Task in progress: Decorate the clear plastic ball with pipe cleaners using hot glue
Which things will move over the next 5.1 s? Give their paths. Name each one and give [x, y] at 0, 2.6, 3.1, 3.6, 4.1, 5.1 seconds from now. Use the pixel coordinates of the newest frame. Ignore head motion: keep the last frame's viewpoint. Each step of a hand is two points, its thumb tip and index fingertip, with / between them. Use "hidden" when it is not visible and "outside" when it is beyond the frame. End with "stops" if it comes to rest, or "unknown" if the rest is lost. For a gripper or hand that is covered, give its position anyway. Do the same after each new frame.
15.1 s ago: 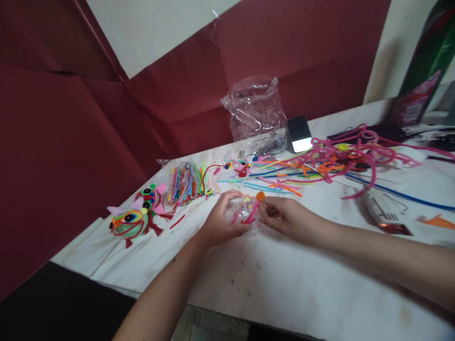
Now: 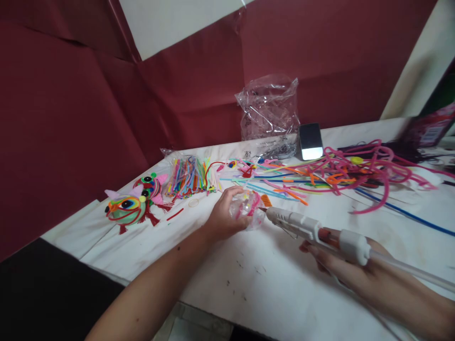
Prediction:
clear plastic ball with pink trim: [247, 210] [248, 211] [247, 210] [247, 209] [247, 205] [248, 198]
white hot glue gun: hidden [313, 229] [312, 235] [312, 235] [310, 227] [448, 204]
left hand: [263, 218]/[255, 191] [264, 220]/[256, 191] [263, 219]/[256, 191] [263, 218]/[254, 190] [263, 216]/[253, 189] [255, 204]/[245, 185]

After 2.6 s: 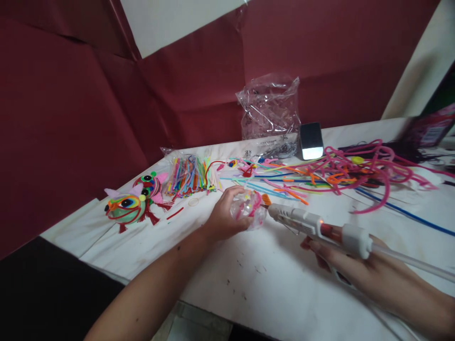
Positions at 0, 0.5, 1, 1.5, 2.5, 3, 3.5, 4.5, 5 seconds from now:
clear plastic ball with pink trim: [248, 210] [247, 210] [247, 208] [248, 205] [248, 198] [246, 198] [244, 198] [238, 203] [240, 239]
white hot glue gun: [314, 228] [313, 235] [313, 235] [312, 226] [450, 204] [411, 216] stops
long pink pipe cleaner: hidden hidden hidden hidden hidden hidden hidden [356, 187] [308, 227]
left hand: [264, 219]/[257, 190] [263, 218]/[256, 190] [264, 217]/[254, 190] [263, 215]/[253, 188] [255, 203]/[246, 184] [253, 202]/[245, 185] [251, 203]/[244, 186] [248, 203]/[244, 184] [235, 235]/[264, 203]
right hand: [322, 241]/[318, 245] [321, 246]/[319, 251] [321, 248]/[319, 249] [324, 241]/[320, 250] outside [436, 164]/[432, 159] [344, 137]/[343, 133] [305, 143]/[304, 149] [274, 180]/[277, 185]

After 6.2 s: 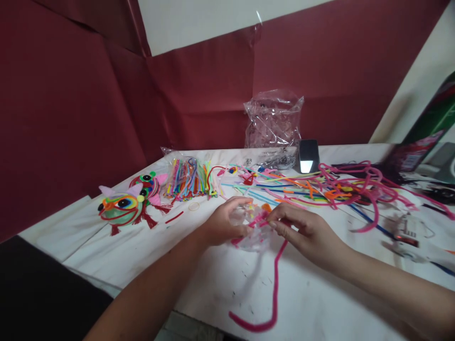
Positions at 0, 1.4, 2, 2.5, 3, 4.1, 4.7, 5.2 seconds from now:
long pink pipe cleaner: [276, 279] [278, 295] [281, 284] [280, 282] [282, 285] [285, 286] [303, 277] [294, 280]
left hand: [263, 231]/[263, 201] [268, 237]/[267, 207] [263, 235]/[267, 208] [264, 236]/[267, 209] [266, 237]/[269, 209] [264, 215]/[270, 208] [261, 229]/[265, 207] [268, 232]/[265, 206]
right hand: [282, 221]/[282, 228] [281, 234]/[275, 240] [277, 227]/[284, 232] [277, 229]/[284, 229] [276, 229]/[286, 228] [273, 229]/[285, 226] [276, 222]/[288, 228] [276, 222]/[287, 223]

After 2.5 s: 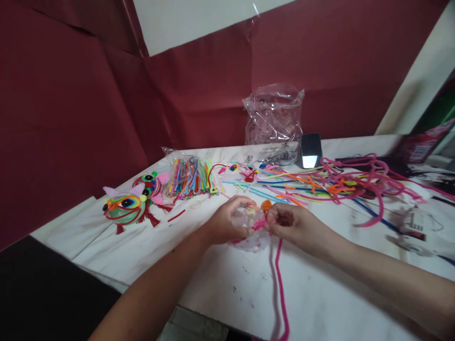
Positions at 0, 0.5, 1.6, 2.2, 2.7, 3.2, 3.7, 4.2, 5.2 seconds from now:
long pink pipe cleaner: [279, 277] [282, 280] [285, 281] [302, 272] [294, 274] [293, 276] [294, 277] [293, 277] [289, 278]
left hand: [264, 232]/[266, 205] [265, 233]/[269, 205] [263, 212]/[269, 204] [261, 226]/[264, 203] [267, 228]/[265, 202] [269, 228]/[264, 204] [268, 225]/[264, 205] [266, 221]/[264, 205] [264, 227]/[262, 204]

